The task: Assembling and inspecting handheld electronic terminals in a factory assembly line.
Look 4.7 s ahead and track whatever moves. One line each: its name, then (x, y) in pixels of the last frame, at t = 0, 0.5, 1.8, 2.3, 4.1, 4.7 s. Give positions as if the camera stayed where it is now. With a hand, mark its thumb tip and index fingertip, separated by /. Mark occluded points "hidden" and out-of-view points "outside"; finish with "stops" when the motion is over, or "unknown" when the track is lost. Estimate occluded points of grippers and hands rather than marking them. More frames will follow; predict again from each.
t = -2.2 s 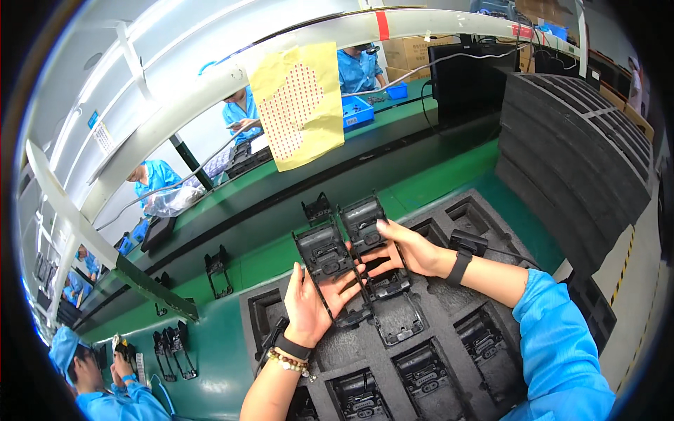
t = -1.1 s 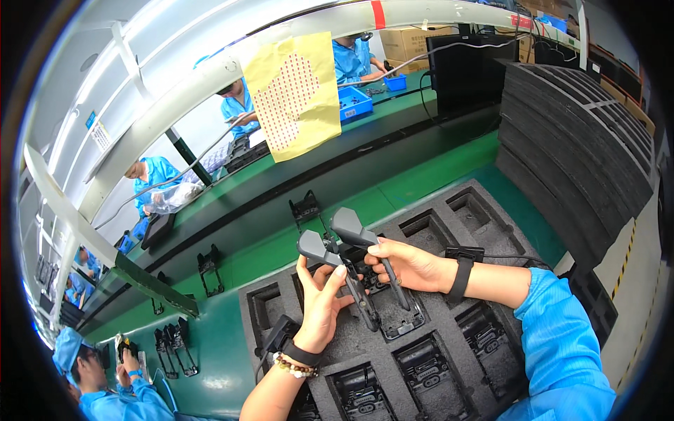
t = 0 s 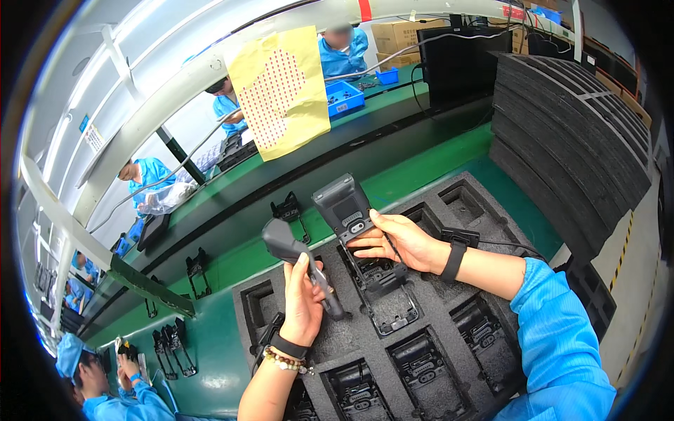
black plastic terminal housing: (300, 261) (315, 252) (320, 256) (325, 254) (322, 252) (320, 260)
black plastic terminal housing: (357, 228) (355, 230) (373, 211) (366, 223) (356, 224) (358, 228)
left hand: (300, 256)/(308, 251) (299, 255)/(300, 247) (293, 255)/(305, 240) (321, 261)/(314, 241) (318, 259)/(314, 243) (312, 268)/(307, 242)
right hand: (373, 208)/(352, 226) (373, 212)/(351, 228) (377, 209)/(354, 224) (370, 212)/(350, 236) (365, 240)/(347, 225) (363, 237)/(351, 220)

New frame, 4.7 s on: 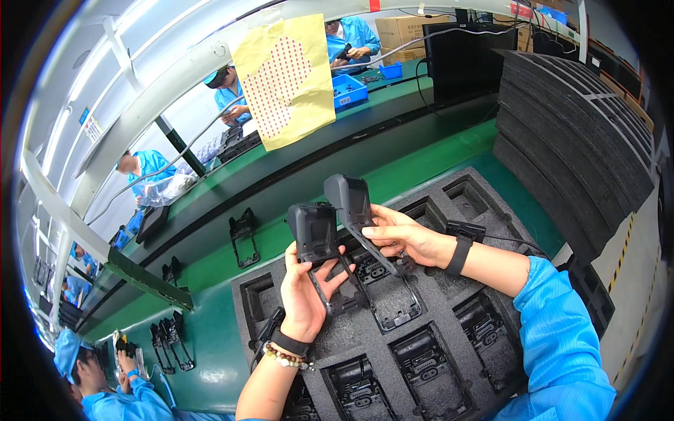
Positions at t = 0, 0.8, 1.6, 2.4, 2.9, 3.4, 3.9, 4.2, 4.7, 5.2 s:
black plastic terminal housing: (321, 253) (321, 252) (331, 249) (331, 247) (333, 249) (322, 251) (307, 241) (302, 198) (304, 211) (281, 218)
black plastic terminal housing: (361, 221) (367, 220) (372, 210) (371, 211) (372, 212) (382, 209) (380, 207) (382, 207) (376, 209) (376, 212)
left hand: (313, 261)/(308, 234) (298, 253)/(310, 237) (329, 254)/(329, 247) (336, 259)/(330, 244) (334, 260)/(331, 243) (301, 250)/(323, 239) (282, 236)/(313, 232) (287, 189)/(280, 178) (292, 207)/(289, 202) (306, 245)/(308, 240)
right hand: (367, 230)/(353, 213) (364, 240)/(360, 207) (383, 212)/(362, 211) (375, 221)/(368, 217) (371, 217)/(369, 225) (376, 200)/(369, 220) (373, 200)/(362, 227) (372, 198)/(363, 221) (367, 200)/(359, 225) (374, 198)/(352, 216)

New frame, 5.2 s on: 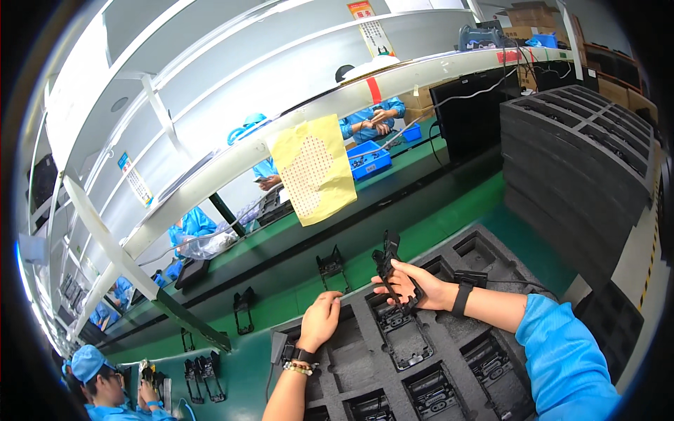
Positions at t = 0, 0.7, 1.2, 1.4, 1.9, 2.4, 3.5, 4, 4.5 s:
black plastic terminal housing: (395, 272) (359, 301) (391, 230) (392, 225) (405, 229) (400, 234) (375, 253) stops
right hand: (394, 260)/(376, 275) (396, 267)/(383, 277) (414, 208)/(415, 210) (414, 208)/(416, 212) (427, 224)/(425, 216) (424, 232)/(423, 233) (410, 232)/(413, 232) (409, 236)/(410, 235) (407, 239)/(407, 240)

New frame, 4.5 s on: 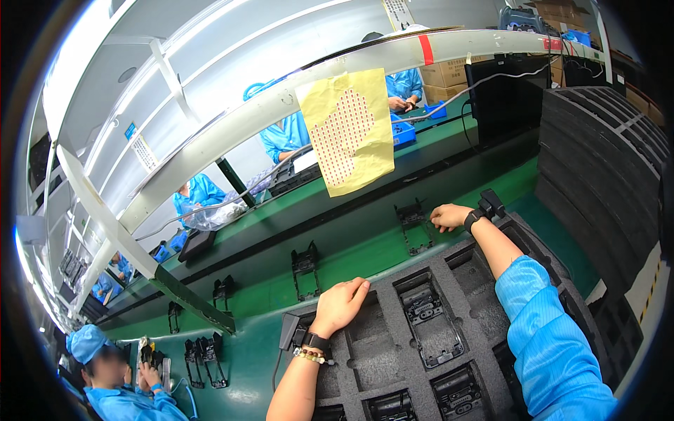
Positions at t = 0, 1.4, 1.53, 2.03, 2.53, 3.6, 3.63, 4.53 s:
black plastic terminal housing: (330, 415) (330, 415) (330, 415) outside (313, 404) (377, 296) stops
black plastic terminal housing: (429, 318) (429, 318) (429, 318) (425, 317) (440, 272) (431, 260) stops
right hand: (433, 221)/(431, 222) (445, 305)/(445, 279) (447, 303)/(442, 274) (437, 289)/(429, 269) (447, 260)/(437, 223) (433, 264)/(421, 240) (433, 264)/(421, 241) (435, 251)/(418, 243)

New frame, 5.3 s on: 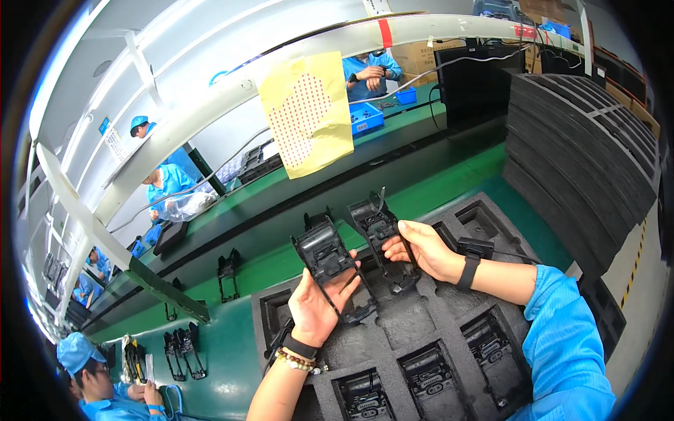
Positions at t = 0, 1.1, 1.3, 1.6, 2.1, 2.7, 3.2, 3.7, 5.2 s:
black plastic terminal housing: (383, 239) (375, 238) (373, 238) (369, 239) (378, 232) (384, 234) (381, 232) (370, 241) (367, 241)
left hand: (304, 264)/(336, 248) (298, 278)/(340, 247) (301, 284)/(342, 247) (301, 284)/(340, 248) (294, 274)/(331, 246) (278, 276)/(338, 250) (294, 280)/(336, 252) (324, 270)/(309, 251) (315, 267)/(314, 263)
right hand: (403, 219)/(387, 234) (395, 221)/(389, 237) (392, 219)/(384, 234) (393, 225)/(385, 242) (402, 216)/(396, 235) (399, 218)/(394, 241) (387, 229)/(383, 249) (386, 227)/(363, 239) (387, 226)/(369, 242)

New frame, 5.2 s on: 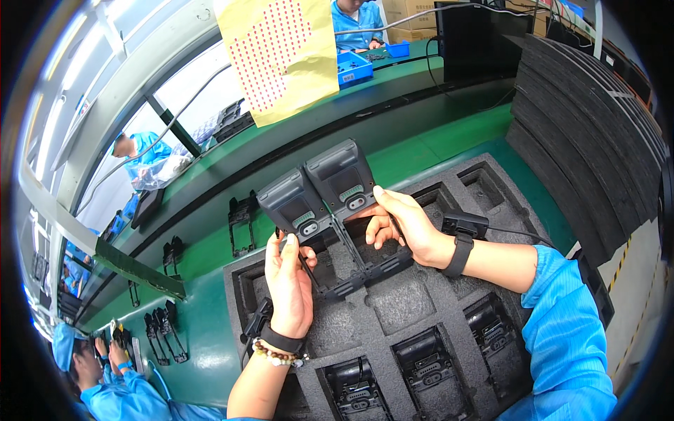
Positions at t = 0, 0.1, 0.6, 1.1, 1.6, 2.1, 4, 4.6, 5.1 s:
right hand: (379, 185)/(357, 204) (380, 185)/(357, 205) (380, 186)/(359, 204) (382, 186)/(360, 205) (382, 190)/(360, 203) (381, 190)/(363, 206) (377, 191)/(378, 208) (379, 189)/(366, 206) (379, 189)/(365, 206)

